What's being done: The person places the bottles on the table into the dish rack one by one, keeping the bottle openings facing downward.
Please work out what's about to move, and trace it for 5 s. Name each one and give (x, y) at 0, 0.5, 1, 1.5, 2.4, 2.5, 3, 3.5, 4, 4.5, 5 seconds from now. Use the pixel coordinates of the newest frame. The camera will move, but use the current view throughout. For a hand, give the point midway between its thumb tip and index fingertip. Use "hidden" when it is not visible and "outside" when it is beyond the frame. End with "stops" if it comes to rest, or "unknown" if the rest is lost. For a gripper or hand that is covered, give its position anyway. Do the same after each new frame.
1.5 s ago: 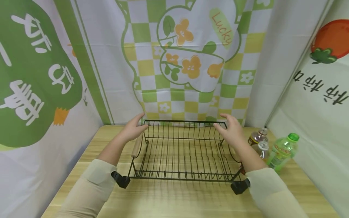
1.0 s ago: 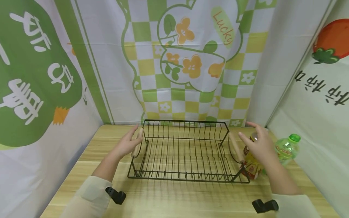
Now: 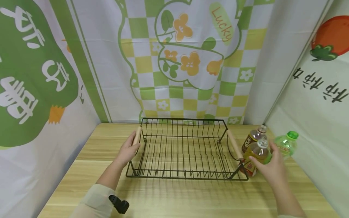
clear bottle with gold and red label: (255, 157) (255, 157) (255, 157) (253, 151) (248, 132) (247, 131) (241, 126) (233, 122) (221, 123) (212, 128) (204, 132)
right hand: (262, 147) (260, 151) (260, 151) (260, 146) (253, 127) (251, 125) (244, 118) (234, 114) (222, 117) (212, 122) (203, 127)

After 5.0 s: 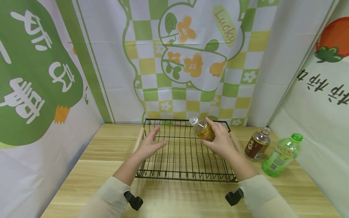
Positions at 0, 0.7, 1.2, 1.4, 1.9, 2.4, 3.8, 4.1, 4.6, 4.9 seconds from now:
clear bottle with gold and red label: (206, 133) (195, 139) (192, 142) (191, 143) (189, 144) (186, 140) (186, 124) (187, 125) stops
left hand: (165, 132) (185, 129) (190, 135) (190, 138) (188, 139) (182, 136) (177, 128) (180, 131) (183, 133) (184, 134)
right hand: (205, 128) (194, 136) (190, 140) (189, 142) (188, 142) (192, 138) (199, 132) (200, 129) (199, 126) (197, 125)

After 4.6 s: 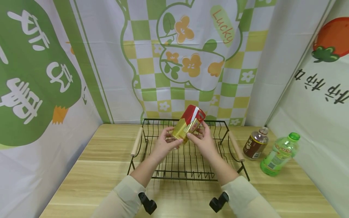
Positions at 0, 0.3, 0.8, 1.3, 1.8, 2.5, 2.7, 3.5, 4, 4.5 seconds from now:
clear bottle with gold and red label: (187, 125) (187, 126) (184, 126) (181, 124) (174, 122) (165, 126) (162, 128) (160, 130) stops
left hand: (181, 133) (182, 134) (176, 133) (150, 126) (143, 131) stops
right hand: (197, 126) (196, 125) (192, 124) (189, 123) (181, 121) (171, 123) (169, 124) (166, 126) stops

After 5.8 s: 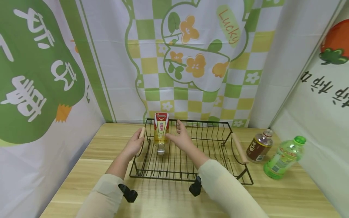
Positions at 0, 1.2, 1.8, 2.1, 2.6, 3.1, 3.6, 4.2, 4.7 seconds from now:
right hand: (175, 126) (214, 127) (238, 133) (254, 138) (279, 145) (298, 147) (297, 148) (294, 149) (294, 146)

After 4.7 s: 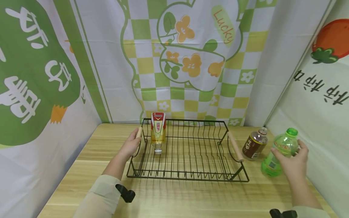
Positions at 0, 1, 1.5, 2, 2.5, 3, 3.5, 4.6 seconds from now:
green plastic bottle: (280, 152) (269, 142) (252, 135) (235, 130) (223, 129) (214, 132) (205, 136) (198, 143)
right hand: (288, 143) (270, 130) (250, 124) (231, 123) (217, 124) (207, 128) (198, 133) (190, 142)

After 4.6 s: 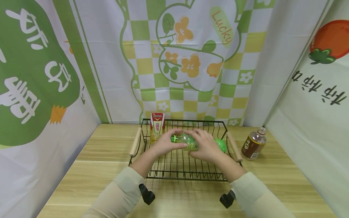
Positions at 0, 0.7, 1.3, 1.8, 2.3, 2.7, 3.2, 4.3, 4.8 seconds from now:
green plastic bottle: (196, 143) (195, 139) (188, 128) (186, 123) (188, 122) (190, 122) (189, 123) (186, 122) (182, 126)
left hand: (187, 137) (185, 136) (177, 129) (174, 125) (177, 127) (180, 131) (182, 134) (146, 126) (142, 130)
right hand: (189, 142) (189, 138) (197, 130) (197, 133) (196, 129) (195, 127) (193, 126) (189, 124) (186, 127)

